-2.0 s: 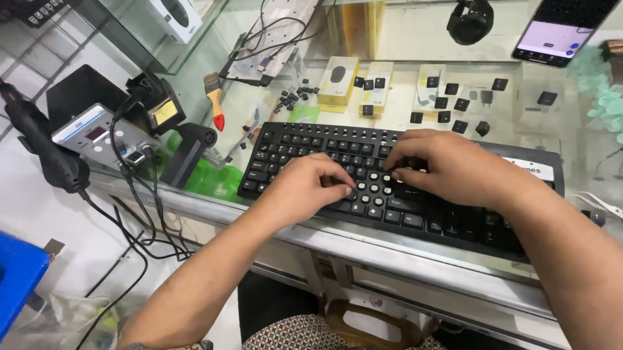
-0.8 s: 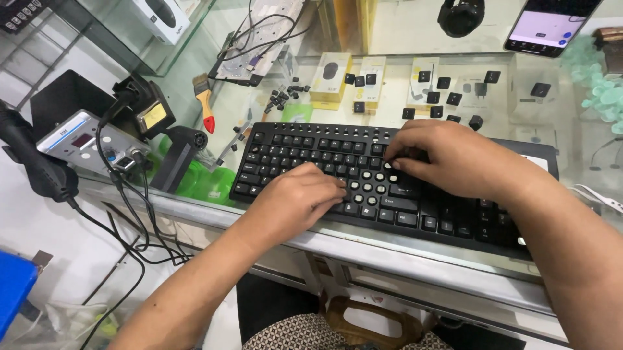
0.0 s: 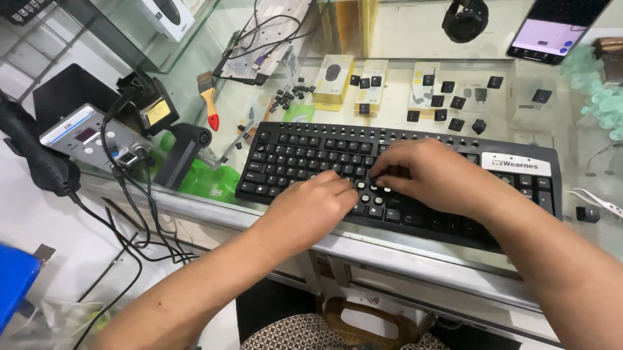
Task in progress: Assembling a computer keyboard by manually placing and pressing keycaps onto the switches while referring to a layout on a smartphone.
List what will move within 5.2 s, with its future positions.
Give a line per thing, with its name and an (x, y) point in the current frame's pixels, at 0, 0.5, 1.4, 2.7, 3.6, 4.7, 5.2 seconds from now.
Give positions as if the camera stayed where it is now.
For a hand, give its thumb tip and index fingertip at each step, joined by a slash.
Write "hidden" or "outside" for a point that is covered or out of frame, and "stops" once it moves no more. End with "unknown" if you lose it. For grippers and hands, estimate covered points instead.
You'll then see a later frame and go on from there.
black keycap: (479, 126) (479, 126) (479, 126) (479, 126) (479, 126) (479, 126) (483, 111)
left hand: (347, 197)/(350, 201) (346, 196)/(350, 202) (342, 198)/(348, 194) (347, 171)/(355, 161) (225, 92)/(231, 83) (241, 99)/(250, 98) (245, 98)/(252, 94)
right hand: (380, 181)/(373, 177) (375, 201)/(365, 192) (373, 201)/(365, 200) (479, 99)/(453, 102) (518, 108)/(511, 107) (502, 113)/(488, 108) (481, 118)/(476, 113)

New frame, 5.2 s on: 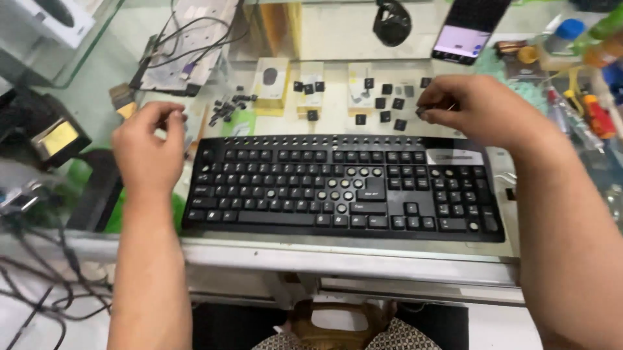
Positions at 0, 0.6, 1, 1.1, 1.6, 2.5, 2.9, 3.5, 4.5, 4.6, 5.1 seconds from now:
black keycap: (422, 113) (347, 161) hidden hidden hidden hidden hidden hidden hidden hidden hidden
black keycap: (312, 115) (312, 115) (312, 115) (312, 115) (312, 115) (312, 115) (312, 115) (312, 115) (200, 170) stops
left hand: (176, 115)/(184, 110) (344, 179)/(349, 168) (334, 211)/(340, 204) (333, 212)/(340, 207) (337, 214)/(341, 217) (159, 96)/(170, 89) (174, 110)/(183, 108) (251, 110)/(258, 108) (196, 184)/(198, 173) stops
right hand: (423, 120)/(418, 115) (349, 170)/(345, 151) (367, 140)/(363, 132) (369, 140)/(364, 130) (370, 151)/(359, 136) (390, 134)/(389, 131) (420, 109)/(412, 108) (434, 101)/(427, 101) (410, 113)/(409, 110) (409, 115)/(409, 112) (402, 124)/(406, 118)

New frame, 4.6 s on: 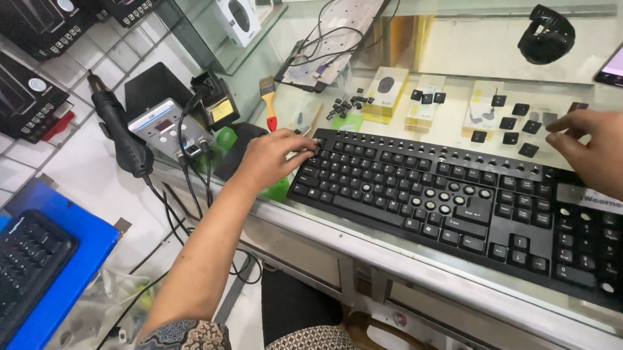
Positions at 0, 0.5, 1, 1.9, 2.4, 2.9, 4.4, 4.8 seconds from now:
black keycap: (479, 136) (479, 136) (479, 136) (479, 136) (478, 125) (403, 94) (388, 95) (399, 104)
left hand: (311, 154)/(315, 147) (309, 154)/(312, 150) (310, 158)/(313, 155) (399, 128)/(411, 127) (474, 134)/(484, 124) (399, 101)/(409, 88) (386, 104)/(392, 88) (395, 110)/(404, 103)
right hand: (548, 132)/(550, 130) (536, 141)/(543, 136) (529, 145)/(535, 143) (562, 139)/(546, 137) (574, 136)/(560, 132) (552, 135)/(552, 137) (535, 139)/(543, 139) (543, 144)/(544, 135)

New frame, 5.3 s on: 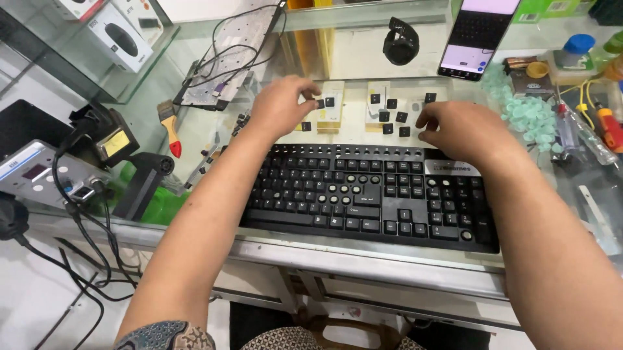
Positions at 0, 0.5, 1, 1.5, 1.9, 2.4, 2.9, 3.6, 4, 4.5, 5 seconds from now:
black keycap: (319, 103) (315, 141) (320, 195) hidden hidden hidden hidden hidden hidden hidden hidden
black keycap: (310, 102) (310, 102) (310, 102) (310, 102) (310, 102) (310, 102) (310, 102) (310, 102) (311, 104) (287, 111) (274, 197)
left hand: (317, 102)/(319, 95) (318, 148)/(325, 130) (317, 202)/(318, 197) (315, 198)/(318, 201) (320, 199)/(320, 203) (319, 197)/(319, 203) (273, 139)/(279, 136) (282, 168)/(279, 180) (306, 110)/(315, 102) (288, 118)/(290, 108) (272, 204)/(275, 198)

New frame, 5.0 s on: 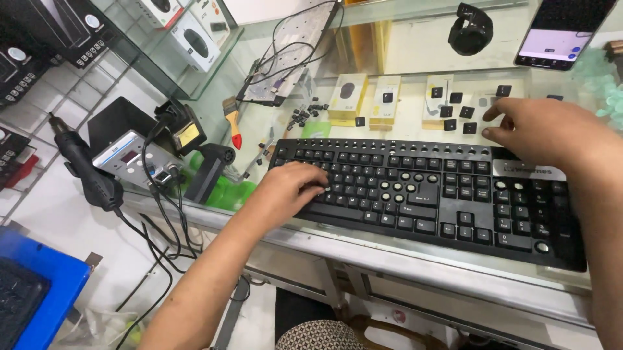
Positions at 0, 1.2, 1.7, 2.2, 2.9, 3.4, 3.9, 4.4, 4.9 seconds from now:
black keycap: (387, 97) (387, 97) (387, 97) (387, 97) (387, 97) (387, 97) (387, 97) (396, 92) (355, 95)
left hand: (322, 190)/(326, 185) (318, 191)/(326, 190) (317, 188)/(323, 193) (303, 85)/(307, 81) (298, 91)/(304, 93) (302, 95)/(306, 94) (344, 91)/(354, 85) (390, 98)/(407, 81) (353, 103)/(369, 94)
right hand: (485, 132)/(490, 122) (482, 129)/(488, 117) (487, 131)/(488, 118) (492, 128)/(490, 116) (484, 121)/(485, 115) (485, 122)/(484, 114) (492, 123)/(487, 116) (496, 125)/(491, 116) (486, 124)/(485, 118)

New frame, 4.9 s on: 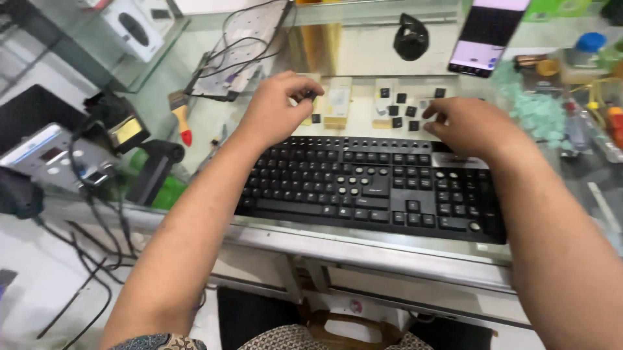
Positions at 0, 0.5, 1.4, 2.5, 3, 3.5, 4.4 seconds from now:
black keycap: (310, 94) (304, 178) (342, 178) hidden hidden hidden hidden
black keycap: (414, 125) (414, 125) (414, 125) (414, 125) (414, 125) (414, 125) (386, 120)
left hand: (307, 102)/(323, 94) (307, 189)/(319, 169) (339, 182)/(343, 174) (334, 179)/(339, 181) (325, 158)/(327, 156) (258, 113)/(264, 115) (265, 119)/(268, 122)
right hand: (426, 125)/(425, 120) (422, 127)/(423, 119) (422, 128)/(424, 118) (427, 131)/(425, 119) (434, 124)/(428, 116) (427, 117)/(424, 109) (388, 125)/(386, 115)

